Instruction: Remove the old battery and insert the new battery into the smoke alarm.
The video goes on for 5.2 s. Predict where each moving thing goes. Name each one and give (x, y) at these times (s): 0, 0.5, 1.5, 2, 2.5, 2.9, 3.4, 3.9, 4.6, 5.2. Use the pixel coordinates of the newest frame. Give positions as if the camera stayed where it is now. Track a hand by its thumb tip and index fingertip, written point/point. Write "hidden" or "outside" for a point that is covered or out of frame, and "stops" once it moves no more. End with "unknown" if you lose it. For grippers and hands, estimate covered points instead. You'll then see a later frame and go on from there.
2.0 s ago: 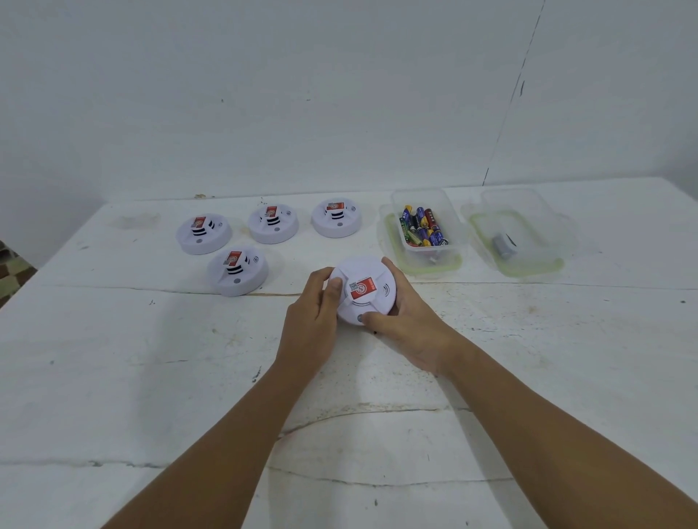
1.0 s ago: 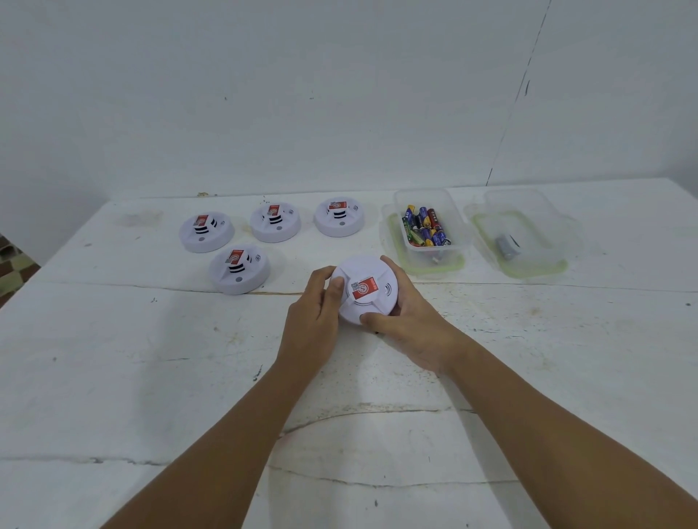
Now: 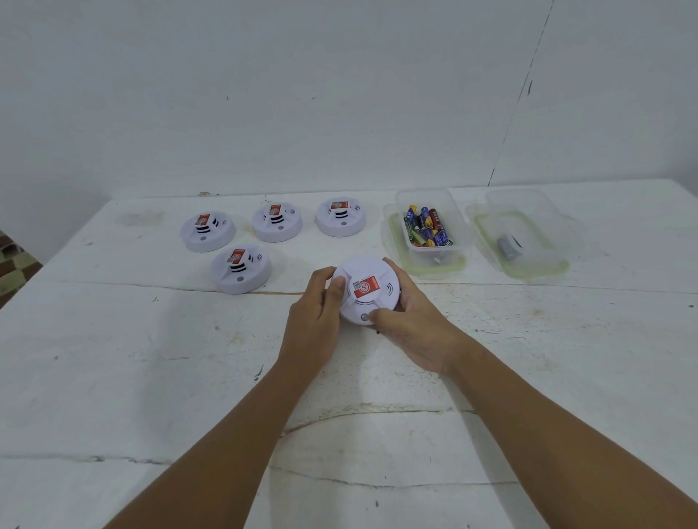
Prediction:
white round smoke alarm: (368, 290) (367, 291) (367, 290) (367, 291) (366, 290) (367, 291) (367, 290) (366, 290) (365, 290) (345, 268)
left hand: (336, 278)/(342, 273) (337, 277)/(343, 273) (335, 278)/(342, 275) (336, 278)/(342, 273) (337, 278)/(343, 274) (336, 278)/(343, 275) (337, 278)/(343, 275) (335, 279)/(343, 275) (336, 278)/(344, 274) (305, 252)/(348, 277)
right hand: (364, 322)/(373, 265) (360, 323)/(375, 264) (365, 323)/(375, 265) (363, 321)/(373, 265) (366, 322)/(373, 265) (366, 322)/(372, 265) (368, 320)/(372, 266) (366, 320)/(371, 266) (383, 293)/(368, 265) (356, 284)/(356, 259)

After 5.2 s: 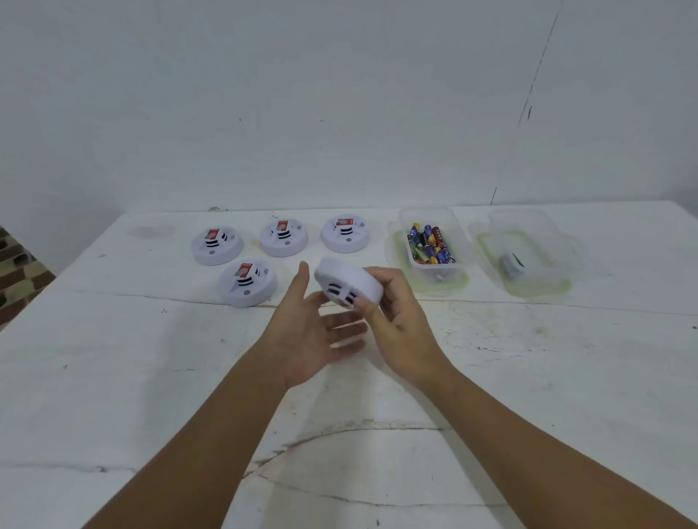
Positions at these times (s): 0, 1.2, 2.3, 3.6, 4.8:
white round smoke alarm: (349, 284) (331, 307) (318, 306) (303, 303) (303, 317)
white round mounting plate: (353, 275) (340, 305) (330, 304) (348, 323) (348, 323)
black AA battery: hidden hidden hidden (309, 281) (323, 315)
black AA battery: hidden hidden hidden (306, 291) (313, 315)
left hand: (311, 267)/(353, 293) (325, 262)/(348, 277) (317, 276)/(339, 278) (284, 259)/(315, 282) (287, 281)/(320, 288)
right hand: (360, 300)/(360, 276) (331, 312)/(343, 290) (322, 302)/(337, 283) (346, 286)/(344, 271) (327, 319)/(323, 300)

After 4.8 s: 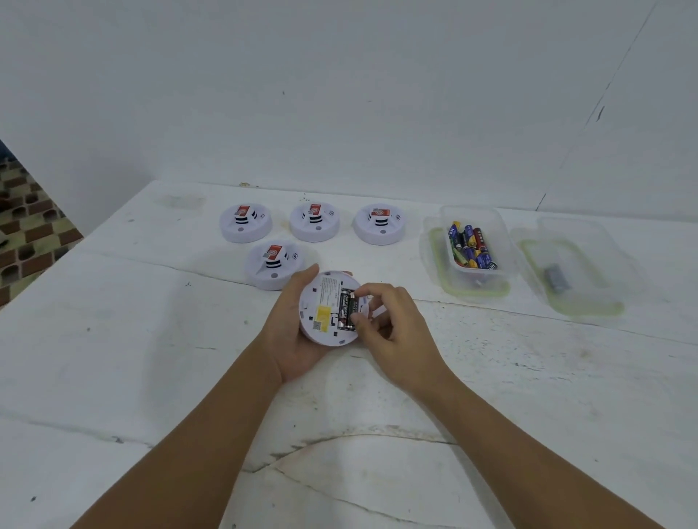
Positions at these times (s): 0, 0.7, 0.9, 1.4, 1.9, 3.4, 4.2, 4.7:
right hand: (358, 314)/(355, 294) (357, 312)/(365, 300) (365, 309)/(367, 306) (378, 299)/(379, 300) (379, 301)/(377, 298) (382, 303)/(371, 295) (383, 301)/(372, 295) (366, 294)/(360, 287)

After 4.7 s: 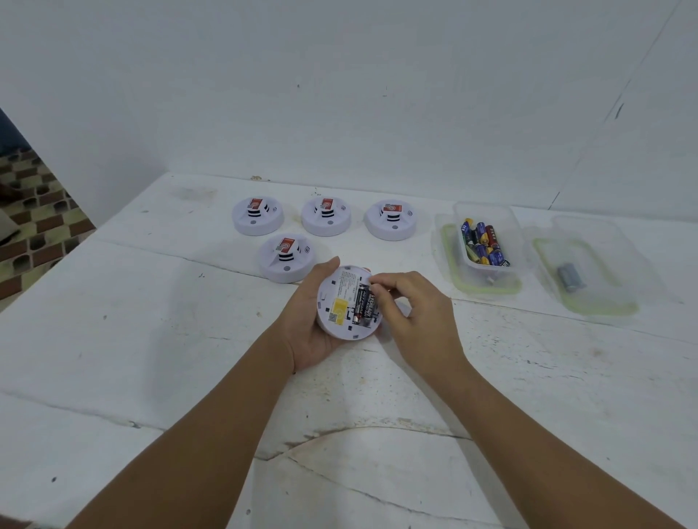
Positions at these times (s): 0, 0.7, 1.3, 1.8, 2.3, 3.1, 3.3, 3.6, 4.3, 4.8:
right hand: (380, 287)/(374, 281) (369, 302)/(368, 295) (354, 306)/(362, 285) (352, 304)/(360, 288) (364, 316)/(363, 295) (362, 318)/(366, 303) (364, 318)/(372, 309) (364, 317)/(362, 305) (388, 289)/(375, 284) (389, 291)/(382, 281)

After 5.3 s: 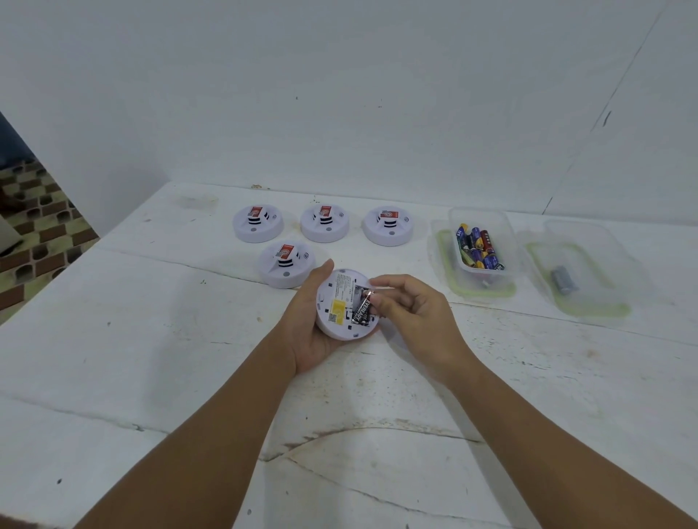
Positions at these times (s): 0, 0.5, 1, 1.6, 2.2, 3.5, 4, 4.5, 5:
white round mounting plate: (390, 321) (390, 321) (390, 321) (390, 321) (390, 321) hidden (394, 322) (404, 285) (377, 299)
black AA battery: (366, 315) hidden hidden hidden hidden (363, 310) (362, 305) (359, 302) hidden
black AA battery: (363, 307) (364, 306) (360, 307) (362, 306) (359, 304) (354, 306) (353, 303) (350, 300) hidden
left hand: (336, 265)/(366, 281) (338, 266)/(366, 280) (337, 266)/(366, 282) (335, 266)/(364, 282) (333, 266)/(364, 282) (330, 266)/(362, 281) (330, 265)/(360, 280) (321, 272)/(354, 274) (348, 262)/(377, 274)
right hand: (378, 299)/(373, 286) (378, 300)/(370, 288) (373, 309)/(367, 288) (370, 300)/(368, 291) (370, 302)/(373, 301) (352, 298)/(371, 292) (378, 337)/(391, 314) (381, 301)/(403, 263) (355, 317)/(357, 262)

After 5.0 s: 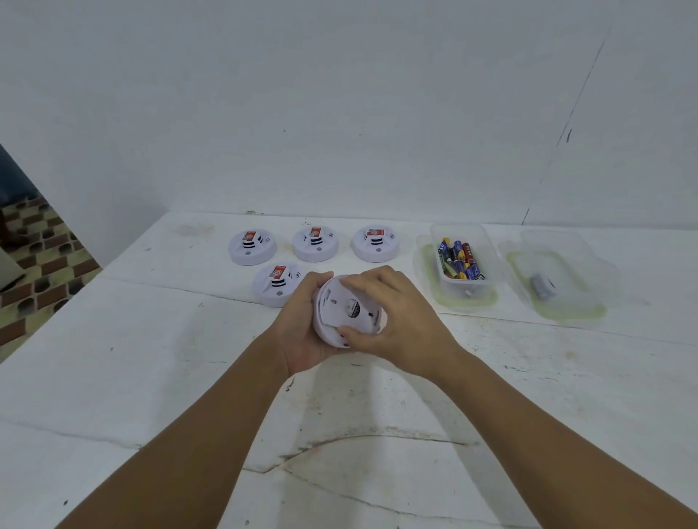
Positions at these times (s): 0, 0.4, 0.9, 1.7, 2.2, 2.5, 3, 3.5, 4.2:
white round smoke alarm: (344, 312) (345, 307) (343, 303) (344, 288) (381, 299) (379, 314) (382, 313) stops
white round mounting plate: (351, 310) (350, 306) (348, 302) (354, 286) hidden hidden hidden hidden hidden
left hand: (335, 279)/(363, 289) (340, 276)/(364, 287) (341, 272)/(361, 284) (345, 251)/(358, 259) (350, 285)/(360, 284) (351, 294)/(350, 286) (356, 295)/(361, 310) (356, 301)/(360, 312) (358, 303)/(360, 312)
right hand: (343, 330)/(343, 279) (341, 320)/(345, 274) (340, 321)/(343, 272) (357, 289)/(364, 258) (406, 298)/(393, 284) (402, 318)/(390, 301) (404, 324)/(395, 302) (380, 342)/(398, 292) (386, 343)/(407, 287)

